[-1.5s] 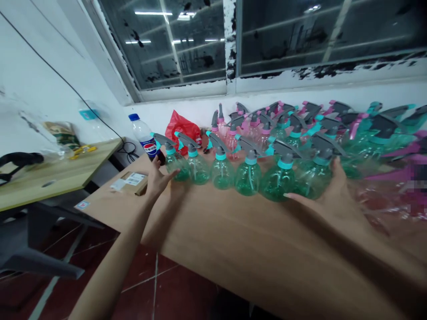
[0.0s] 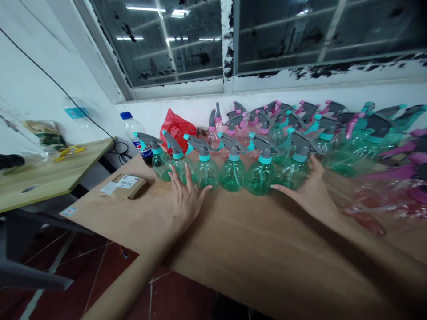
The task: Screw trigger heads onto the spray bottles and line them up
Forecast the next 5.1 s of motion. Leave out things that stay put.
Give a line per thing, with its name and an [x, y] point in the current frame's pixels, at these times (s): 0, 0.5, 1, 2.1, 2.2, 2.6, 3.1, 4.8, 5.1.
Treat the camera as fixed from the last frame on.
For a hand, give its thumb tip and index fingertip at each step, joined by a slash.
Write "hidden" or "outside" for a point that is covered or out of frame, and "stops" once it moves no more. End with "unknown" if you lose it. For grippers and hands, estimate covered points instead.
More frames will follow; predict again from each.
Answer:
pink spray bottle: [388, 198] [388, 198] [388, 198] [376, 202] [387, 209] outside [418, 222] [408, 215] [409, 214]
green spray bottle: [294, 167] [296, 166] [303, 168] [308, 164] stops
green spray bottle: [260, 172] [260, 172] [261, 166] [269, 162] stops
green spray bottle: [207, 169] [208, 163] [209, 159] stops
left hand: [210, 185]/[188, 163] [238, 196]/[230, 169] [271, 208]/[270, 182] [393, 237]/[367, 184] [389, 240]/[376, 194] [380, 261]/[378, 213] [358, 245]/[353, 209] [355, 243]/[345, 214] [354, 242]/[345, 214]
right hand: [276, 187]/[314, 154] [276, 185]/[312, 153] [288, 185]/[316, 155] outside outside outside/[408, 190] [420, 212]/[392, 202] [401, 195]/[390, 188] [406, 194]/[388, 182]

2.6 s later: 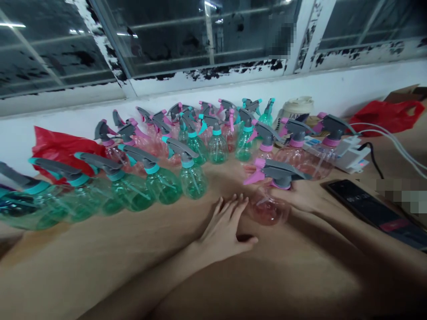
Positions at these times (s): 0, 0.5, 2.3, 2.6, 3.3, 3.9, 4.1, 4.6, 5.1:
pink spray bottle: [270, 199] [262, 205] [254, 202] stops
left hand: [254, 242]/[250, 201] [241, 234]/[238, 202] [241, 232]/[236, 207] [240, 232]/[236, 207] [240, 232]/[236, 208] [240, 231]/[237, 203] stops
right hand: [259, 186]/[252, 180] [248, 202]/[243, 195] [238, 191]/[235, 185] [238, 190]/[232, 181] [236, 184]/[235, 186] [238, 186]/[235, 175] [238, 185]/[231, 173] [238, 183]/[237, 185] [240, 181]/[240, 182]

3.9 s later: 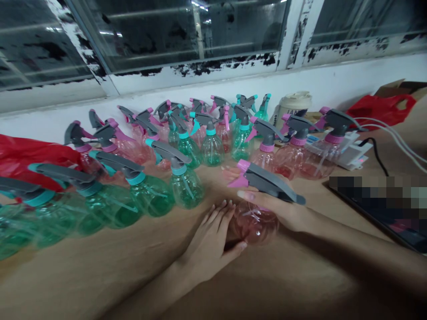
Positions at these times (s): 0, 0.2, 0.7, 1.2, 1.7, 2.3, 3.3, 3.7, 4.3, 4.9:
pink spray bottle: [259, 213] [259, 213] [258, 212] [258, 211] [258, 212] [259, 212] [259, 212] [259, 211] [259, 216] [233, 185]
left hand: [244, 244]/[237, 211] [243, 244]/[237, 211] [244, 243]/[237, 211] [244, 244]/[237, 210] [244, 243]/[236, 211] [243, 243]/[237, 210] [243, 242]/[238, 210] [242, 242]/[237, 212] [246, 245]/[237, 211] [222, 243]/[215, 217]
right hand: [241, 197]/[235, 182] [241, 196]/[232, 180] [241, 192]/[239, 194] [243, 190]/[242, 191] [243, 189]/[235, 183] [243, 188]/[237, 188] [234, 193]/[238, 191] [234, 209]/[234, 194] [260, 230]/[258, 179] [235, 195]/[237, 172]

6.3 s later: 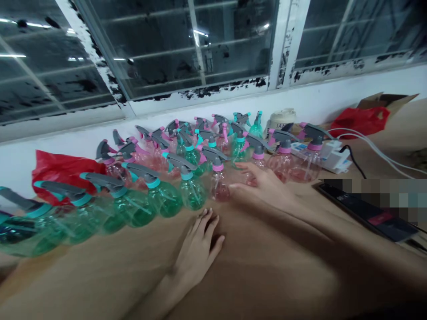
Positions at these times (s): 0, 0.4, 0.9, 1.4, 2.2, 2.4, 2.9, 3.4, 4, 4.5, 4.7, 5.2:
pink spray bottle: [256, 164] [257, 166] [264, 175] [291, 224] [294, 220] [287, 214] [275, 209] [260, 197] stops
left hand: [220, 236]/[219, 218] [228, 242]/[233, 227] [250, 220]/[248, 204] [295, 254]/[275, 210] [269, 266]/[256, 216] [263, 261]/[250, 214] [257, 252]/[249, 218] [252, 246]/[242, 215] [252, 246]/[243, 217] [252, 247]/[244, 219] unknown
right hand: [235, 185]/[235, 164] [261, 170]/[269, 159] [259, 185]/[271, 169] [297, 233]/[289, 201] [279, 201]/[274, 201] [272, 197]/[273, 198] [267, 196]/[262, 195] [250, 182]/[246, 181] [247, 180]/[249, 185] [248, 184]/[243, 182] [248, 186]/[240, 185] [249, 182]/[248, 186]

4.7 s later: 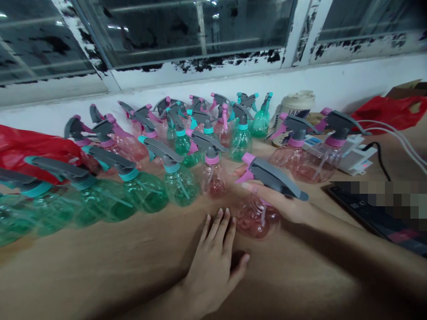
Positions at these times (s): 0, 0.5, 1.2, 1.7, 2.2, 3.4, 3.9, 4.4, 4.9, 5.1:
pink spray bottle: [260, 206] [262, 208] [263, 207] [263, 207] [263, 209] [263, 207] [265, 209] [265, 210] [263, 190] [255, 174]
right hand: [246, 189]/[237, 186] [248, 186]/[247, 189] [252, 184]/[244, 182] [251, 186]/[246, 179] [251, 184]/[255, 190] [250, 187]/[253, 197] [251, 188]/[250, 195] [252, 214]/[252, 202] [261, 203]/[265, 181] [251, 183]/[259, 161]

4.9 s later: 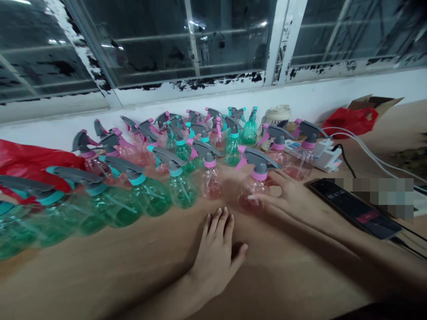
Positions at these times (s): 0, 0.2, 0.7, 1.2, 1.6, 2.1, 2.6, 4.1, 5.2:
pink spray bottle: [255, 186] [248, 174] [239, 168] [240, 164] stops
pink spray bottle: [275, 155] [275, 155] [275, 155] [275, 155] [274, 154] [283, 171] [291, 230] [294, 216] [263, 205]
left hand: [243, 245]/[234, 218] [243, 245]/[234, 218] [242, 245]/[234, 217] [240, 242]/[236, 214] [238, 238]/[234, 211] [255, 233]/[259, 211] [293, 261]/[274, 213] [257, 255]/[254, 222] [245, 244]/[241, 218]
right hand: [253, 196]/[256, 179] [244, 181]/[250, 163] [234, 173]/[240, 158] [281, 161]/[280, 157] [277, 154]/[282, 142] [282, 175]/[291, 161] [307, 244]/[315, 221] [275, 194]/[288, 195] [248, 187]/[248, 186]

